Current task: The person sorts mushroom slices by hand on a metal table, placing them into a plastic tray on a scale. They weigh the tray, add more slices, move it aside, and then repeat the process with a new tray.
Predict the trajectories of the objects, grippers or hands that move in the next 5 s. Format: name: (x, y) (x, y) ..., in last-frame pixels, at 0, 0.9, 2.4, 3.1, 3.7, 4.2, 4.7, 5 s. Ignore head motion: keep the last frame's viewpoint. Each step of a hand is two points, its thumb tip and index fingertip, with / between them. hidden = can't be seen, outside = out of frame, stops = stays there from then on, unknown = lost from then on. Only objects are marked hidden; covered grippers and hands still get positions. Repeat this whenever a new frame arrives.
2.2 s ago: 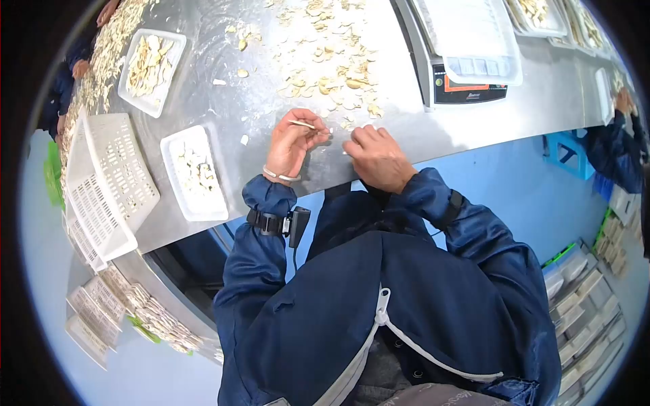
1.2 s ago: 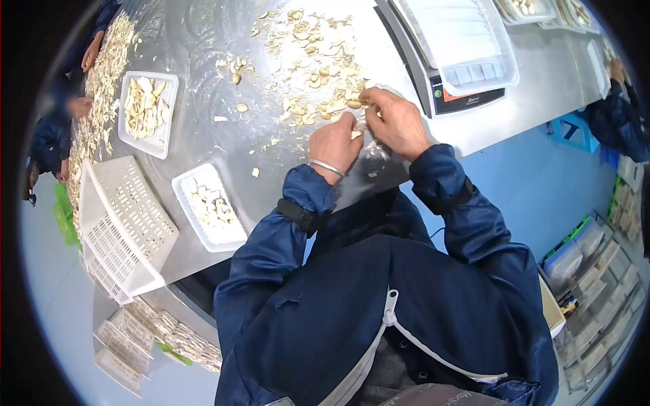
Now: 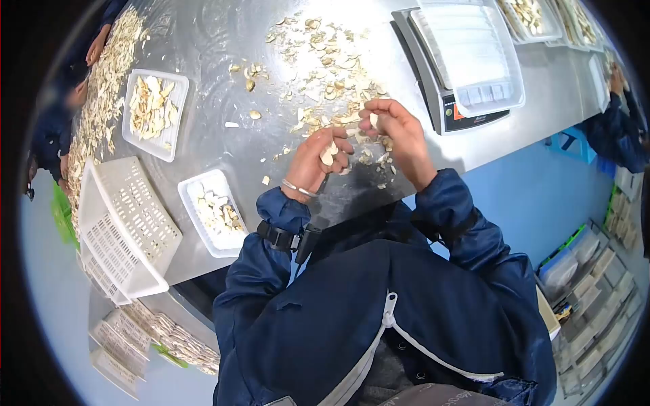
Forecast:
pile of small mushroom scraps: (327, 76) (327, 76) (316, 100) (324, 103) (337, 155) (330, 150) stops
handful of mushroom slices: (329, 153) (273, 173) hidden hidden hidden hidden hidden hidden
left hand: (326, 133)/(343, 134) (259, 162)/(272, 148) (273, 82)/(251, 62) (296, 30)/(301, 10) (310, 120)/(320, 107) (282, 179)/(273, 164) (356, 204)/(360, 197) (347, 218)/(347, 204)
right hand: (384, 113)/(370, 107) (416, 146)/(412, 137) (329, 61)/(333, 33) (313, 31)/(303, 18) (332, 125)/(319, 121) (400, 135)/(386, 131) (394, 193)/(385, 192) (373, 200)/(359, 197)

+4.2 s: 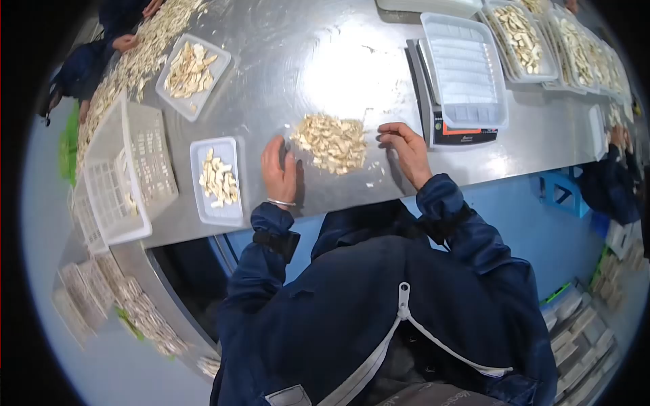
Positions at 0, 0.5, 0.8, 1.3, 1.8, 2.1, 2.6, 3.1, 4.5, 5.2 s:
left hand: (286, 153)/(282, 139) (344, 195)/(349, 190) (334, 203)/(336, 191) (310, 213)/(312, 209) (312, 198)/(313, 201) (310, 199)/(313, 202) (339, 202)/(344, 202) (383, 191)/(382, 190) stops
right hand: (393, 136)/(381, 131) (380, 189)/(372, 188) (359, 187)/(348, 183) (468, 3)/outside unknown

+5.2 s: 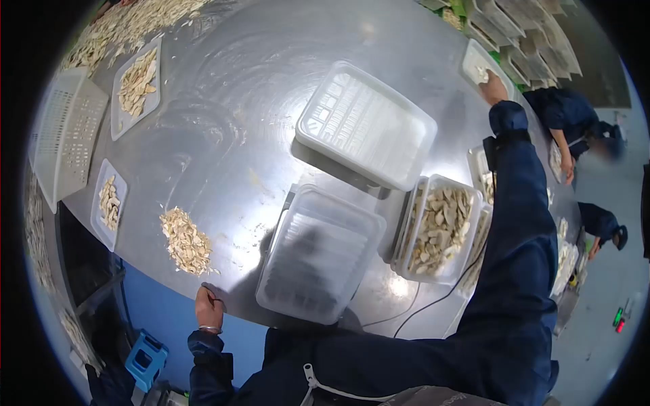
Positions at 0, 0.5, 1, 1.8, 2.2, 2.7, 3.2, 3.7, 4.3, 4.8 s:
pile of small mushroom scraps: (186, 242) (186, 242) (186, 242) (186, 242) (186, 242) (186, 242) (186, 242) (186, 242) (192, 315) (222, 283)
large translucent white tray: (485, 69) (484, 70) (465, 46) (112, 343) (125, 302) (169, 308) (190, 297) (193, 295) (208, 305) (205, 305)
empty clear ribbed tray: (320, 255) (320, 255) (320, 255) (320, 255) (320, 255) (349, 239) (237, 67) (174, 193) (167, 314) (182, 285)
left hand: (215, 301)/(211, 299) (215, 301)/(210, 298) (214, 299)/(211, 297) (90, 332)/(103, 310) (116, 327)/(118, 309) (167, 328)/(170, 319) (187, 314)/(188, 306) (192, 304)/(192, 293) (196, 306)/(196, 292) (200, 312)/(199, 296)
right hand: (479, 81)/(485, 68) (466, 83)/(471, 70) (467, 65)/(468, 61) (176, 378)/(166, 378) (250, 327)/(241, 324) (376, 282)/(379, 281) (258, 85)/(251, 66) (195, 201)/(179, 189) (192, 333)/(173, 327) (213, 321)/(197, 309)

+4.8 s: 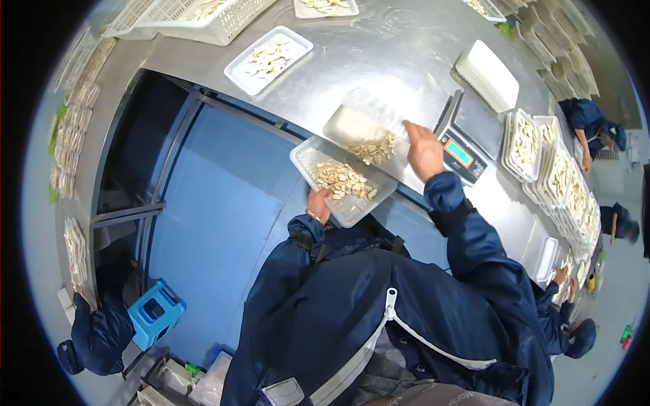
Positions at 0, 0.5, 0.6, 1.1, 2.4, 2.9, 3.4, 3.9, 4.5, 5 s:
pile of small mushroom scraps: (345, 180) (339, 186) (334, 187) (323, 190) (214, 183) (196, 162) (188, 154) (200, 146) (217, 155) (216, 151)
large translucent white tray: (342, 181) (336, 185) (334, 185) (322, 190) (208, 175) (186, 152) (177, 143) (190, 132) (207, 139) (206, 134)
empty clear ribbed tray: (368, 122) (365, 132) (368, 141) (330, 168) (373, 99) stops
left hand: (330, 191)/(329, 176) (324, 200)/(324, 182) (322, 201)/(322, 184) (311, 204)/(313, 191) (193, 199)/(201, 190) (168, 174)/(178, 166) (157, 161)/(169, 155) (166, 148)/(180, 144) (184, 154)/(195, 149) (183, 149)/(193, 145)
right hand: (415, 142)/(407, 124) (411, 163)/(403, 144) (410, 166)/(401, 149) (379, 190)/(368, 174) (384, 94)/(385, 80) (266, 93)/(268, 100) (270, 87)/(270, 92) (288, 93)/(292, 95) (278, 72)/(280, 68) (278, 69)/(278, 69)

